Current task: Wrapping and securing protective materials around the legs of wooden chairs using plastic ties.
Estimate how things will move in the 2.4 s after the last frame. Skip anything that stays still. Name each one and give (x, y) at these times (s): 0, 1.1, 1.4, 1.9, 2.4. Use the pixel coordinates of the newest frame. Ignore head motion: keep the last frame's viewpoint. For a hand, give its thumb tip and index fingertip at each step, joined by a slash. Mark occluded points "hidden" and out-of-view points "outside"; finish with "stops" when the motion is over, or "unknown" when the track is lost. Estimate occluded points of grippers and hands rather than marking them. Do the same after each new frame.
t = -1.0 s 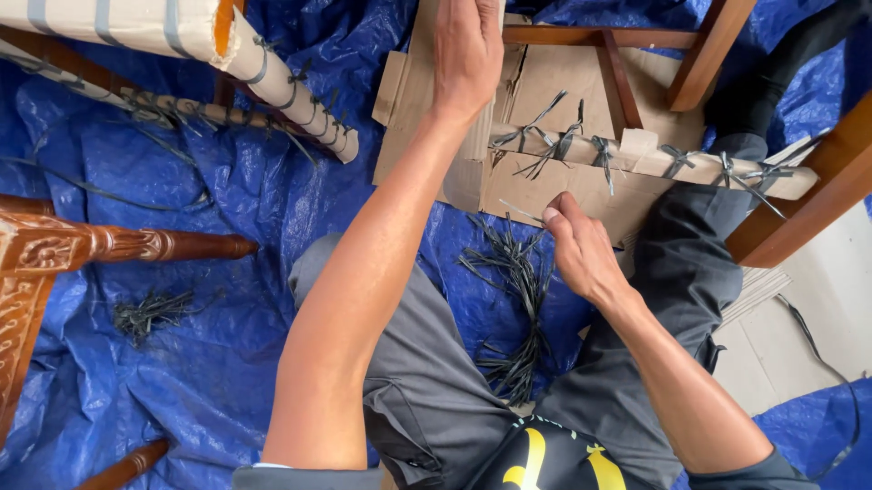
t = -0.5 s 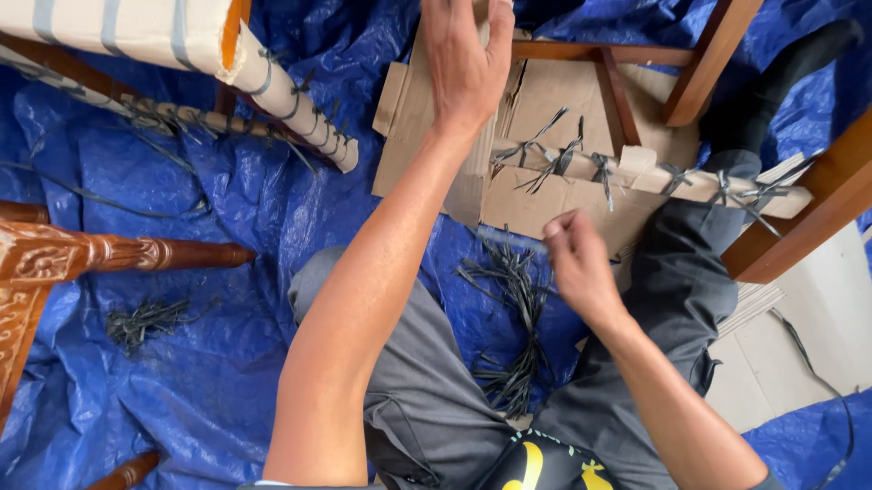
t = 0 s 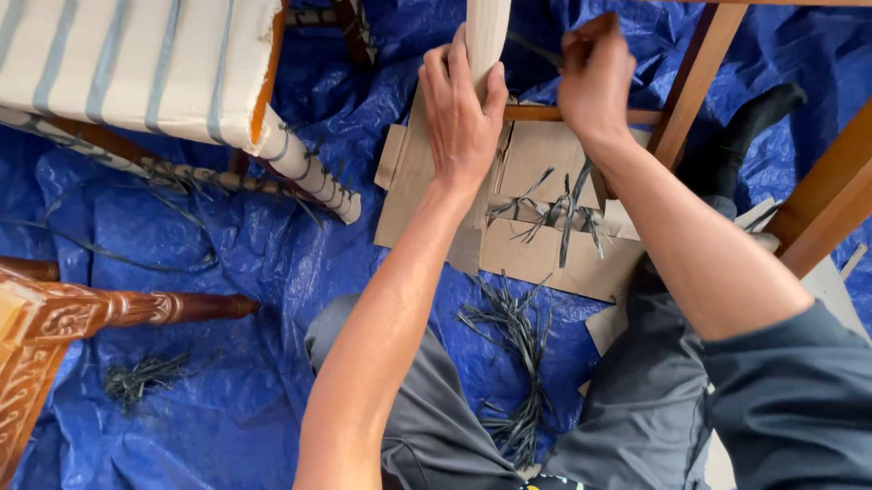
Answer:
dark plastic tie: (542, 53) (527, 111) (530, 109) (456, 29) (504, 61)
long folded cardboard strip: (484, 129) (479, 117) (480, 116) (485, 109) (486, 107)
left hand: (499, 65)/(463, 23) (488, 45)/(460, 14) (448, 21)/(453, 21) (454, 18)/(457, 29) (461, 11)/(455, 14)
right hand: (579, 34)/(586, 30) outside/(469, 6) (481, 5)/(476, 12) (482, 18)/(504, 29) (540, 49)/(535, 40)

